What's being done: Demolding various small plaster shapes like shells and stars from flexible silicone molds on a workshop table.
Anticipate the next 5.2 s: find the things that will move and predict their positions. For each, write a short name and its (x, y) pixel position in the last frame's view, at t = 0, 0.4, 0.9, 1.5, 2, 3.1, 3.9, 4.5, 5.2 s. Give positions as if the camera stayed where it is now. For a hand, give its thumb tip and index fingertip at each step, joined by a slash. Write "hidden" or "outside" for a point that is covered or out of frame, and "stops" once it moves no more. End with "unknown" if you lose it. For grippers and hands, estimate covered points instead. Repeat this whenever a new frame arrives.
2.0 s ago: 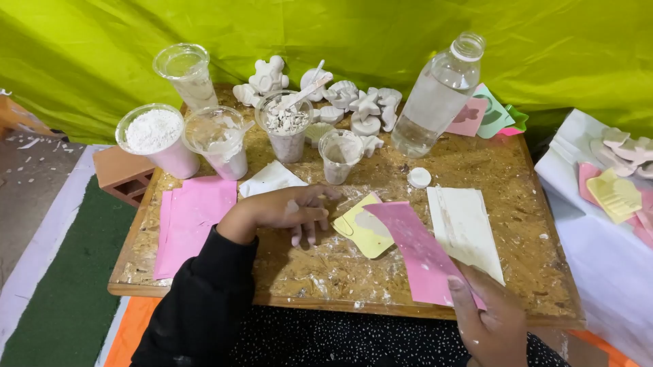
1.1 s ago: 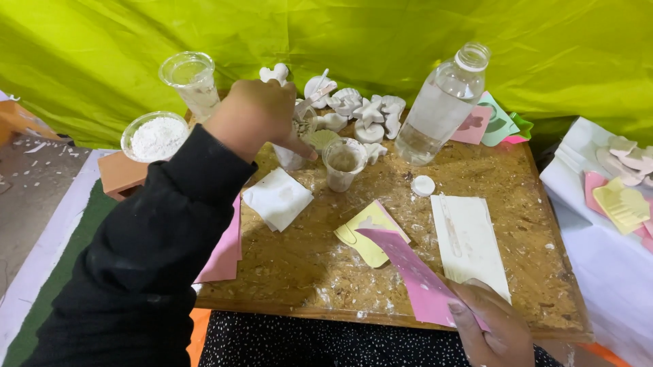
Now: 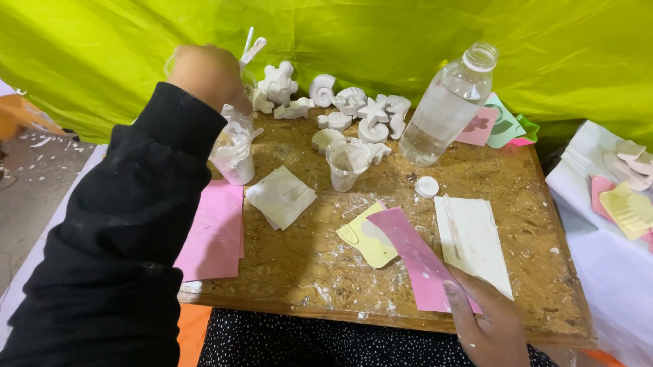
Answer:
pink paper sheet with plaster specks: (421, 260) (419, 263) (417, 264) (410, 270) (360, 346) (388, 305) (360, 348) (437, 256) (374, 341)
plastic cup of plaster scraps with stirrers: (240, 97) (235, 94) (234, 94) (235, 95) (217, 97) stops
left hand: (255, 111)/(225, 83) (248, 108)/(216, 90) (249, 108)/(215, 78) (256, 115)/(216, 76) (230, 7)/(178, 26) (334, 209)/(336, 206) (339, 224)/(349, 218) (338, 225)/(349, 227) (337, 223)/(349, 225)
right hand: (450, 289)/(445, 261) (447, 292)/(443, 264) (447, 292)/(441, 267) (439, 296)/(437, 274) outside/(380, 320) (416, 329)/(406, 294) (402, 356)/(391, 314) (459, 278)/(461, 249) (419, 330)/(400, 298)

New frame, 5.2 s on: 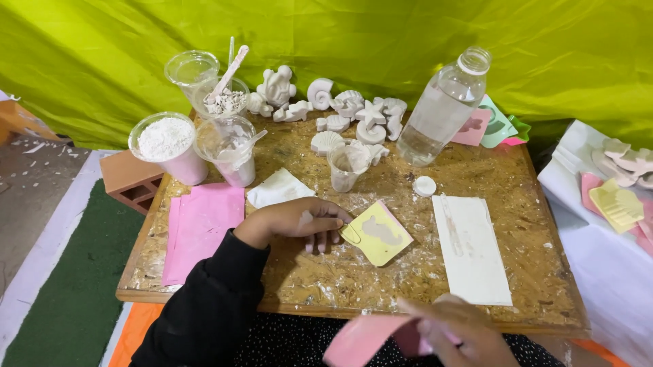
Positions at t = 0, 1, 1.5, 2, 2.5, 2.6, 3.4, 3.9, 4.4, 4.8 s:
pink paper sheet with plaster specks: (380, 338) (383, 308) (344, 366) (398, 290) (414, 255) (374, 341) (379, 330) outside (449, 261) (476, 265)
left hand: (341, 224)/(352, 226) (341, 224)/(351, 226) (341, 223)/(351, 227) (342, 224)/(342, 234) (343, 235)/(339, 239) (345, 233)/(339, 238) (343, 224)/(339, 231) (343, 238)/(349, 221) (340, 235)/(360, 211) (338, 234)/(360, 213)
right hand: (424, 327)/(404, 296) (424, 332)/(400, 304) outside/(367, 346) (435, 294)/(425, 265) (438, 294)/(436, 260) (405, 351)/(385, 323) (410, 341)/(386, 314) outside/(390, 352) (468, 270)/(468, 248) (495, 270)/(494, 251)

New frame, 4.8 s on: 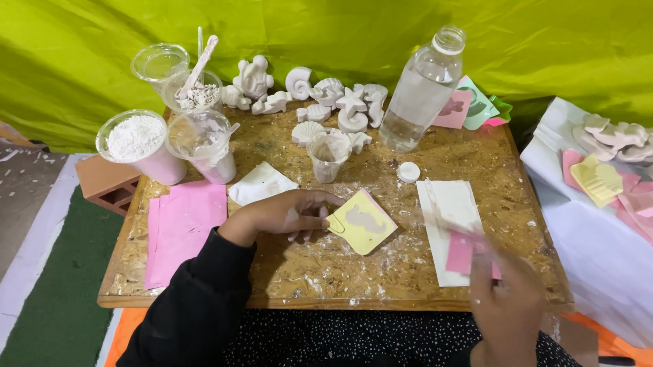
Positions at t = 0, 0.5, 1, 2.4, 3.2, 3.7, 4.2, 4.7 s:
pink paper sheet with plaster specks: (461, 248) (448, 230) (379, 337) (448, 228) (431, 226) (403, 321) (449, 208) (474, 218)
right hand: (479, 252)/(478, 232) (466, 270)/(473, 237) (420, 360)/(399, 324) (480, 256)/(486, 238) (455, 263)/(461, 234) (424, 315)/(410, 289) (465, 227)/(486, 213) (395, 237)/(399, 210)

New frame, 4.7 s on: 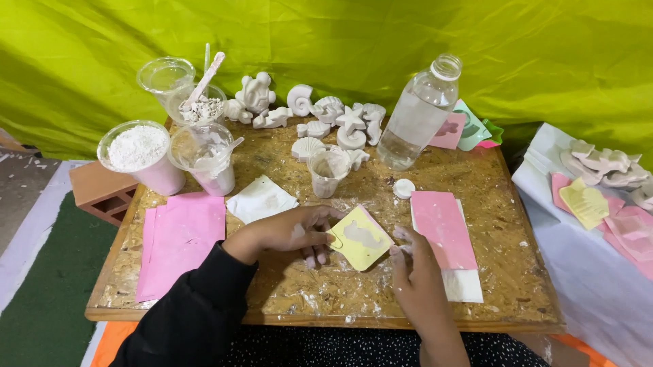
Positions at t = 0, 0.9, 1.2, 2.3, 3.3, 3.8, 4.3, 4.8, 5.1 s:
yellow silicone seahorse mold: (360, 238) (401, 234) (470, 225) (491, 217) stops
yellow silicone shell mold: (585, 202) (585, 202) (585, 202) (585, 202) (581, 192) (581, 197) (598, 170) (403, 206) (379, 211)
pink paper with round wet stain: (559, 190) (559, 190) (559, 190) (559, 190) (562, 186) (561, 192) (618, 197) (424, 233) (406, 239)
left hand: (331, 239)/(345, 216) (370, 232)/(385, 218) (438, 210)/(449, 197) (464, 187)/(469, 177) (359, 229)/(368, 220) (373, 216)/(379, 209) (380, 220)/(386, 214) (390, 212)/(406, 208) (390, 216)/(389, 239)
right hand: (394, 253)/(398, 227) (432, 241)/(454, 213) (514, 243)/(541, 218) (550, 234)/(570, 220) (575, 207)/(576, 205) (571, 211)/(566, 197) outside (480, 214)/(453, 216) (451, 225)/(444, 217)

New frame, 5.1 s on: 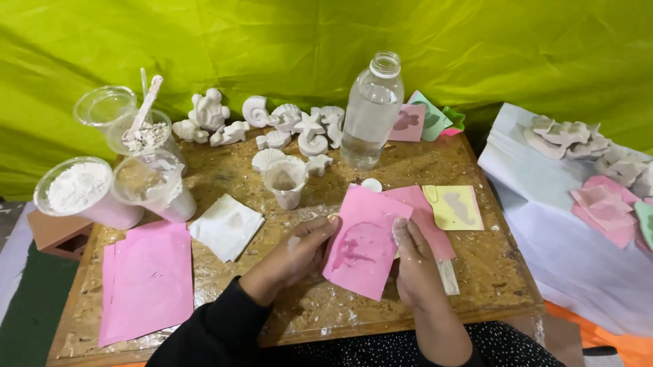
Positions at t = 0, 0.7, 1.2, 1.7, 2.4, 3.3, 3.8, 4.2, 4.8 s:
yellow silicone shell mold: (334, 218) (346, 226) (345, 227) (339, 229) (350, 235) (348, 231) (345, 234) (347, 236) (343, 230)
pink paper with round wet stain: (366, 242) (522, 238) (439, 262) (421, 266) (147, 248) (168, 273) stops
long folded white paper napkin: (447, 275) (447, 275) (447, 275) (447, 275) (447, 275) (447, 275) (447, 275) (447, 275) (404, 273)
left hand: (336, 223)/(340, 246) (317, 206)/(335, 213) (318, 207)/(333, 211) (322, 216)/(329, 215) (334, 221)/(341, 220) (326, 214)/(330, 220) (324, 215)/(325, 218) (323, 218)/(332, 221) (315, 214)/(321, 217)
right hand: (400, 223)/(398, 215) (552, 262)/(532, 290) (431, 289)/(416, 266) (399, 301)/(392, 276) (160, 306)/(130, 297) (376, 233)/(374, 224) (374, 247)/(376, 248) (380, 249)/(381, 250) (386, 294)/(403, 281)

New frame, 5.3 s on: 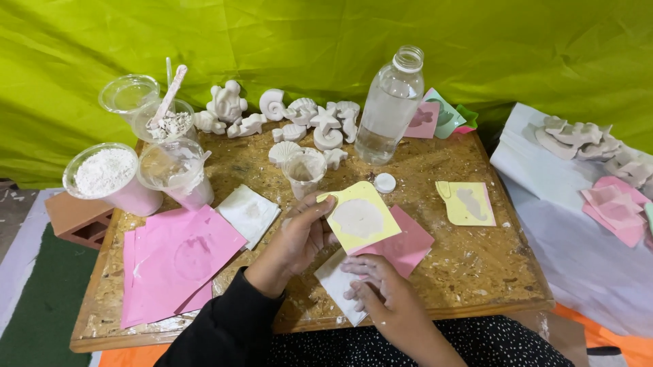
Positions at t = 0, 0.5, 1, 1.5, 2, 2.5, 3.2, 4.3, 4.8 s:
pink paper sheet with plaster specks: (401, 243) (382, 252) (379, 252) (474, 245) (439, 237) (423, 249) stops
yellow silicone shell mold: (360, 216) (360, 215) (358, 216) (356, 214) (359, 223) (355, 219) (350, 216) (348, 214) (340, 210)
long folded white paper napkin: (342, 283) (336, 279) (342, 268) (342, 268) (342, 268) (342, 268) (341, 268) (339, 271) (378, 214)
left hand: (332, 200)/(339, 202) (333, 200)/(338, 202) (332, 199)/(340, 204) (329, 199)/(338, 200) (335, 203)/(340, 209) (331, 200)/(335, 202) (325, 198)/(328, 199) (322, 195)/(325, 197) (310, 190)/(323, 188)
right hand: (353, 288)/(346, 263) (367, 302)/(369, 257) (389, 288)/(380, 273) (518, 240)/(514, 234) (439, 245)/(436, 229) (402, 255)/(398, 255) (401, 289)/(394, 265) (406, 257)/(403, 258) (452, 190)/(448, 189)

